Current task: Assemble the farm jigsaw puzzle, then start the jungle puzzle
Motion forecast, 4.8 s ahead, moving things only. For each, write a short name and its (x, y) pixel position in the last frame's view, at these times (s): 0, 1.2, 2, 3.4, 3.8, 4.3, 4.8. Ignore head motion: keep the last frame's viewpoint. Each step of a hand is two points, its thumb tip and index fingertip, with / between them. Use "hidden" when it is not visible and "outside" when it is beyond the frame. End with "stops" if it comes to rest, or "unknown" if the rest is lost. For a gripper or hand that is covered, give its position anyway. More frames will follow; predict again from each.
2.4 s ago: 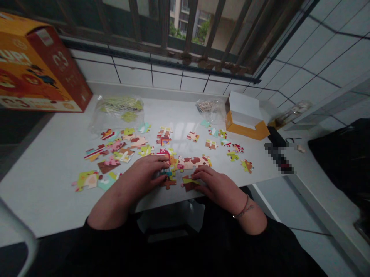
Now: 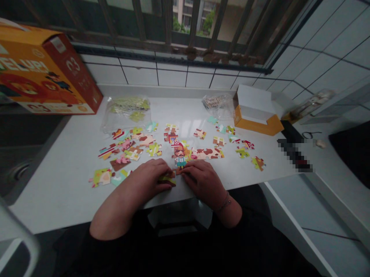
cow-spotted puzzle piece: (146, 140) (146, 140) (146, 140) (150, 136) (203, 144) (206, 156) (208, 158)
left hand: (170, 186)/(170, 178) (172, 185)/(175, 179) (132, 190)/(132, 175) (143, 168)/(148, 165) (192, 176)/(194, 168) (199, 168)/(201, 163) (200, 171)/(205, 165)
right hand: (184, 175)/(181, 174) (181, 169)/(181, 171) (180, 170)/(177, 174) (149, 141)/(150, 133) (201, 138)/(202, 140) (201, 157)/(205, 151) (217, 157)/(218, 153)

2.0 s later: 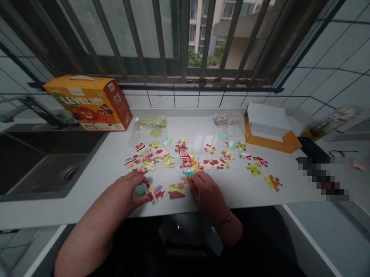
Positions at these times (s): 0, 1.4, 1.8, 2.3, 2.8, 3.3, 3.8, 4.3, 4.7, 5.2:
cow-spotted puzzle piece: (161, 152) (166, 149) (212, 158) (215, 171) (218, 173) stops
left hand: (148, 196)/(149, 183) (159, 177)/(162, 174) (201, 189)/(203, 181) (208, 181)/(210, 176) (209, 184)/(214, 178) (210, 184)/(215, 178) (211, 185)/(215, 178) (195, 172)/(198, 169) (197, 175)/(199, 172) (197, 175)/(200, 174)
right hand: (190, 181)/(187, 185) (165, 154)/(166, 146) (210, 153)/(212, 154) (211, 171)/(214, 165) (227, 172)/(228, 168) (223, 179)/(220, 170) (225, 175)/(223, 172) (225, 173)/(222, 172) (222, 171)/(217, 172) (214, 151)/(216, 148)

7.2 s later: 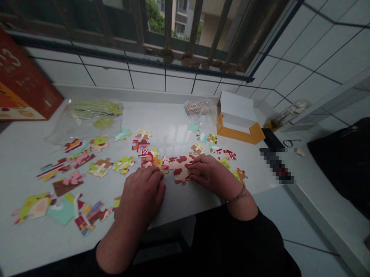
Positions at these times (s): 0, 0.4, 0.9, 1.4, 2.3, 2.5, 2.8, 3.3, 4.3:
left hand: (160, 180)/(162, 179) (160, 180)/(162, 178) (162, 186)/(166, 178) (140, 210)/(143, 207) (66, 189)/(63, 188) unknown
right hand: (191, 177)/(185, 169) (191, 175)/(186, 169) (190, 178)/(190, 180) (192, 172)/(194, 180) (193, 170)/(193, 178) (193, 168)/(193, 175) (195, 155)/(191, 159) (195, 156)/(190, 161) (197, 153)/(191, 159)

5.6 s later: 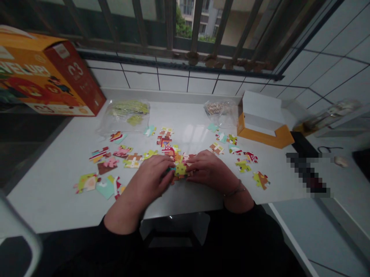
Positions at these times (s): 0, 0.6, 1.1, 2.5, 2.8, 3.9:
left hand: (172, 172)/(175, 169) (179, 178)/(178, 176) (180, 178)/(180, 176) (82, 194)/(81, 185) (86, 186)/(84, 178) (147, 197)/(145, 190)
right hand: (186, 180)/(186, 174) (187, 182)/(190, 177) (187, 181)/(191, 177) (205, 159)/(201, 162) (205, 159)/(200, 162) (215, 153)/(210, 153)

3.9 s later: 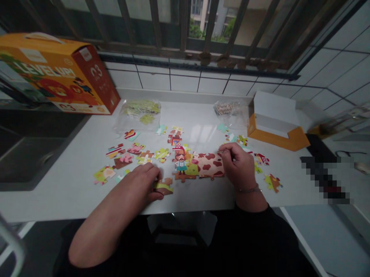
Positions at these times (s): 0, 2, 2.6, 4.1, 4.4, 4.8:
brown and green path puzzle piece: (164, 186) (155, 178) stops
green grass puzzle piece with dark spot: (258, 168) (258, 168) hidden (240, 164) (235, 169) (230, 174)
right hand: (227, 152)/(221, 152) (230, 150)/(224, 148) (254, 144)/(248, 142) (243, 171)/(243, 162) (241, 177)/(232, 165) (239, 180)/(226, 167)

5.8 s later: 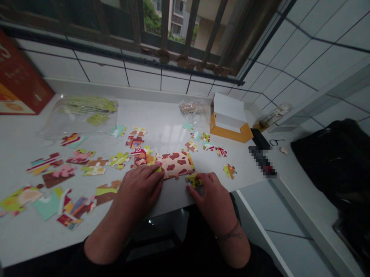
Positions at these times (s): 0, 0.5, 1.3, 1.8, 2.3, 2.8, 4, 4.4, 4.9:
green grass puzzle piece with dark spot: (194, 181) (193, 179) (168, 188) (176, 185) (178, 189) (180, 183) (181, 166) (178, 166) (174, 153)
left hand: (160, 180)/(164, 175) (160, 180)/(164, 175) (157, 180)/(164, 175) (157, 181)/(164, 175) (161, 184)/(169, 178) (164, 186)/(174, 178) stops
right hand: (192, 186)/(195, 179) (189, 185)/(193, 178) (169, 197)/(173, 187) (182, 195)/(180, 184) (187, 197)/(181, 182) (177, 195)/(181, 179) (182, 169)/(181, 166) (181, 166)/(179, 165) (177, 159)/(174, 158)

